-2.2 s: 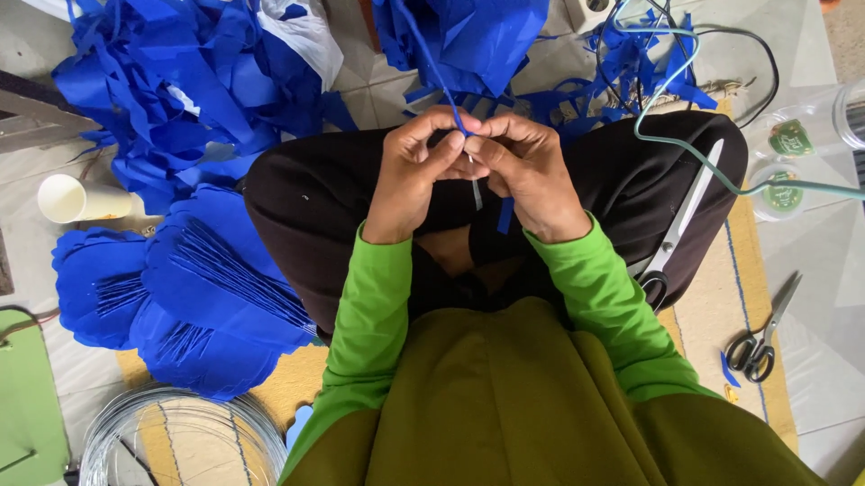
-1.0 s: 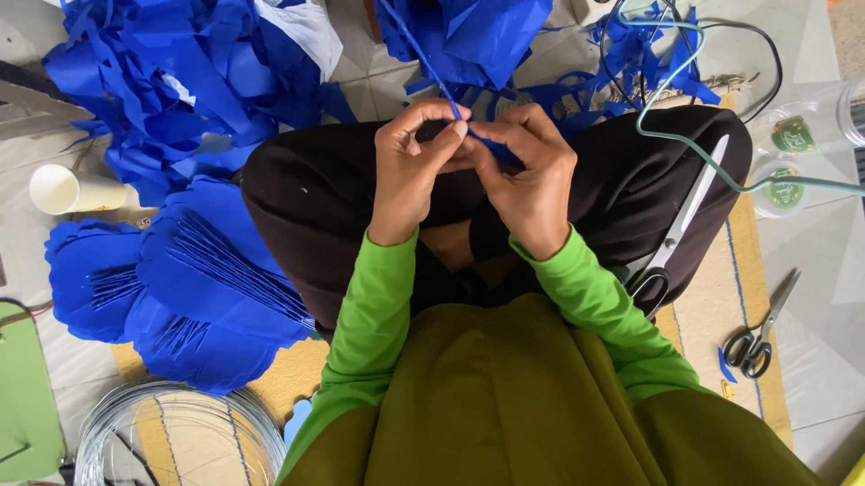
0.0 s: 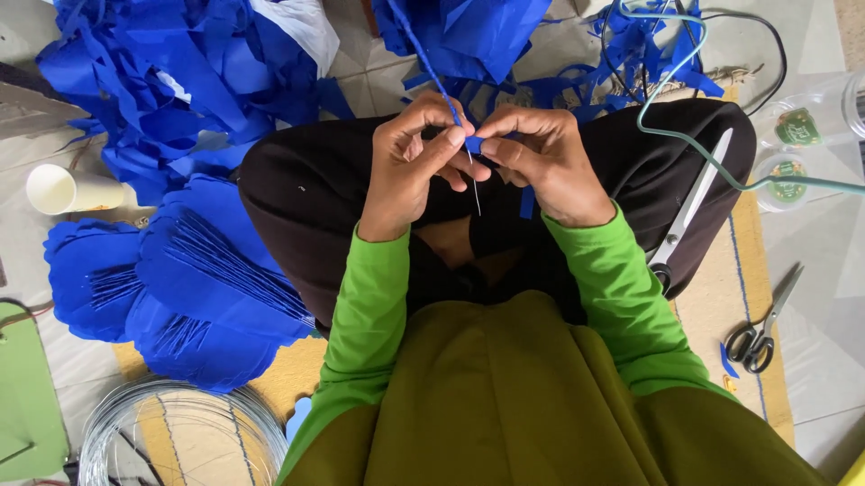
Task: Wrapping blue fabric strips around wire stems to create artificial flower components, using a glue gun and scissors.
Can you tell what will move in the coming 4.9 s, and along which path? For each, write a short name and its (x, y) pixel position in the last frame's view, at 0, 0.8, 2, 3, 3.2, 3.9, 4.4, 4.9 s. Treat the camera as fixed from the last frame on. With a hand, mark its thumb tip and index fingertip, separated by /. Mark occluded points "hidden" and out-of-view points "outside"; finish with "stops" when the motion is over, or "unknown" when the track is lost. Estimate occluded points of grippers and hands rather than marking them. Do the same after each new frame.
wire stem wrapped in blue fabric strip: (445, 96) (465, 99) (408, 99) (446, 94) (448, 93) (447, 99) (453, 98) (474, 101)
left hand: (464, 128)/(471, 134) (466, 131)/(483, 121) (407, 89)/(410, 97) (464, 155)/(468, 105) (469, 154)/(469, 100) (473, 164)/(462, 107) (471, 168)/(465, 112) (447, 147)/(441, 104)
right hand: (484, 140)/(475, 141) (474, 144)/(472, 146) (467, 172)/(459, 172) (477, 148)/(475, 151) (478, 144)/(473, 149) (477, 148)/(471, 156) (475, 157)/(471, 142) (479, 143)/(481, 145)

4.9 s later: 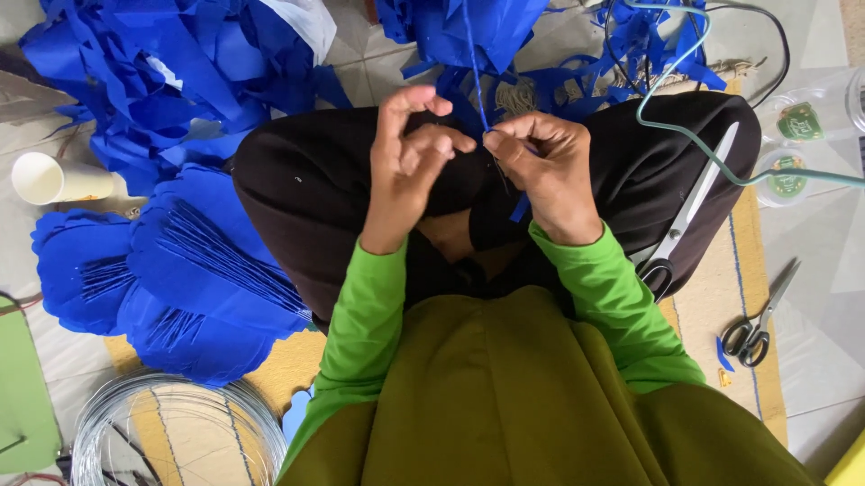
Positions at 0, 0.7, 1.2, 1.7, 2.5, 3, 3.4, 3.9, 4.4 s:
wire stem wrapped in blue fabric strip: (478, 92) (441, 89) (416, 77) (339, 8) outside outside outside outside outside
orange glue gun: hidden hidden hidden hidden (665, 15) (598, 95) (595, 97) (601, 101) (601, 103)
left hand: (451, 139)/(446, 94) (456, 113)/(451, 126) (431, 93)/(426, 99) (395, 83)/(398, 93) outside/(402, 7) (443, 5)/(431, 20) (456, 13)/(445, 32) (465, 19)/(455, 36) (466, 19)/(458, 37)
right hand: (483, 135)/(485, 138) (480, 137)/(474, 142) (546, 74)/(548, 72) unknown

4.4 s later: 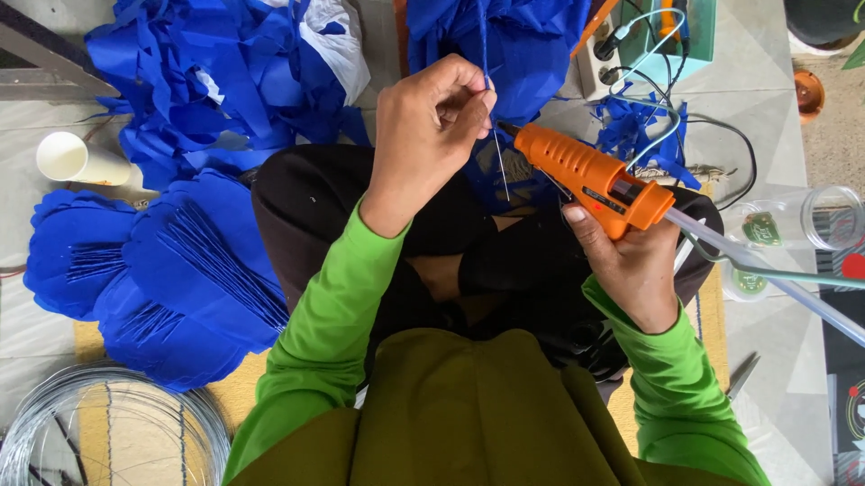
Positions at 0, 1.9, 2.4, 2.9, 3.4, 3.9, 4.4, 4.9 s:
wire stem wrapped in blue fabric strip: (485, 73) (448, 68) (406, 26) (449, 35) (493, 51) (496, 63) (473, 70) (465, 79)
left hand: (492, 93)/(484, 104) (460, 112)/(456, 113) (428, 75)/(427, 74) (465, 68)/(455, 75) (510, 88)/(497, 95) (508, 94)/(499, 102) (498, 98)/(496, 85) (491, 99)/(472, 112)

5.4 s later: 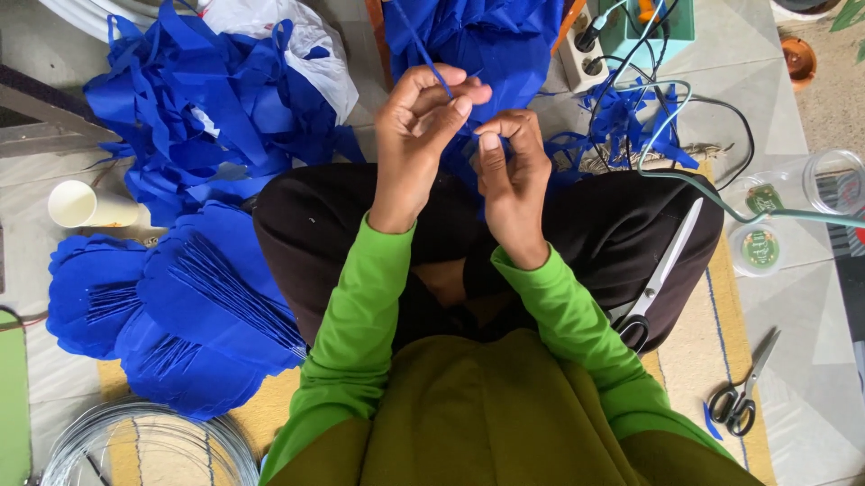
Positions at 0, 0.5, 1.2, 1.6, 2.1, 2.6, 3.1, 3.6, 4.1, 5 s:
wire stem wrapped in blue fabric strip: (443, 84) (442, 87) (440, 86) (446, 84) (457, 85) (444, 87) (442, 91) (453, 95) (462, 102) (464, 114)
left hand: (469, 100)/(462, 81) (457, 106)/(476, 102) (462, 98)/(447, 103) (467, 90)/(449, 108) (449, 99)/(468, 83) (458, 96)/(463, 107) (461, 95)/(452, 115) (474, 117)/(468, 110) (478, 129)/(487, 116) (479, 132)/(473, 140)
right hand: (489, 133)/(477, 136) (491, 134)/(487, 150) (489, 139)/(479, 135) (478, 140)/(483, 135) (487, 141)/(483, 140) (488, 140)/(476, 144) (475, 148)/(477, 140) (488, 144)/(488, 139) (487, 143)/(485, 137) (495, 141)/(492, 156)

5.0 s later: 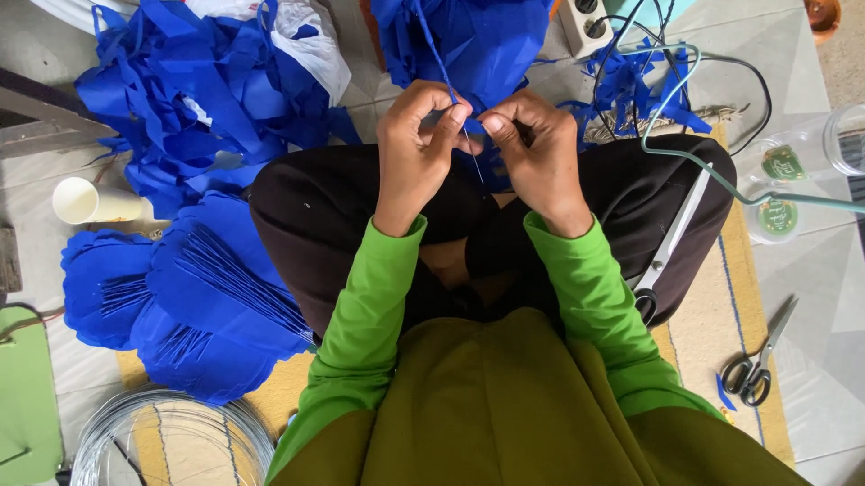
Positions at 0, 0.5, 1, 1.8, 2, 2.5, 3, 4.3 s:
wire stem wrapped in blue fabric strip: (449, 85) (466, 83) (456, 90) (443, 99) (456, 93) (470, 98) (453, 102) (454, 106)
left hand: (464, 103)/(460, 113) (464, 105)/(468, 87) (463, 116)/(475, 121) (456, 120)/(453, 123) (464, 110)/(458, 113) (466, 129)/(481, 122) (463, 129)/(460, 126) (462, 126)/(470, 139)
right hand: (483, 113)/(481, 129) (471, 121)/(476, 131) (467, 143)/(465, 149) (475, 143)/(471, 146) (467, 144)/(472, 143) (473, 142)/(473, 156) (481, 141)/(468, 145) (479, 149)/(473, 155)

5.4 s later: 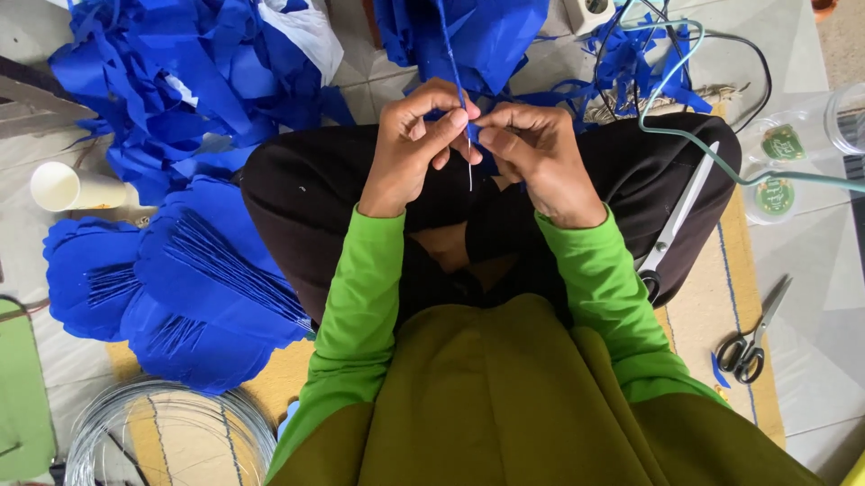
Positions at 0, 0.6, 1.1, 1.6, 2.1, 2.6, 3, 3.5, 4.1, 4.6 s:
wire stem wrapped in blue fabric strip: (458, 85) (460, 80) (463, 85) (464, 84) (454, 83) (469, 81) (466, 85) (455, 95) (513, 104) (513, 99)
large black-handled scissors: (668, 234) (668, 234) (668, 234) (668, 234) (668, 234) (668, 234) (668, 234) (668, 234) (671, 245) (652, 301)
left hand: (468, 112)/(477, 116) (465, 99)/(461, 107) (470, 128)/(484, 122) (474, 120)/(474, 113) (465, 109)/(464, 109) (476, 101)/(470, 103) (478, 114)/(472, 113) (458, 101)/(463, 101) (513, 112)/(515, 111) (518, 108)/(512, 107)
right hand: (481, 127)/(473, 134) (468, 125)/(474, 126) (472, 143)/(470, 154) (469, 135)/(472, 145) (490, 128)/(474, 128) (476, 122)/(478, 127) (473, 127)/(470, 135) (530, 292)/(525, 265) (610, 296)/(652, 294) (653, 372)/(664, 326)

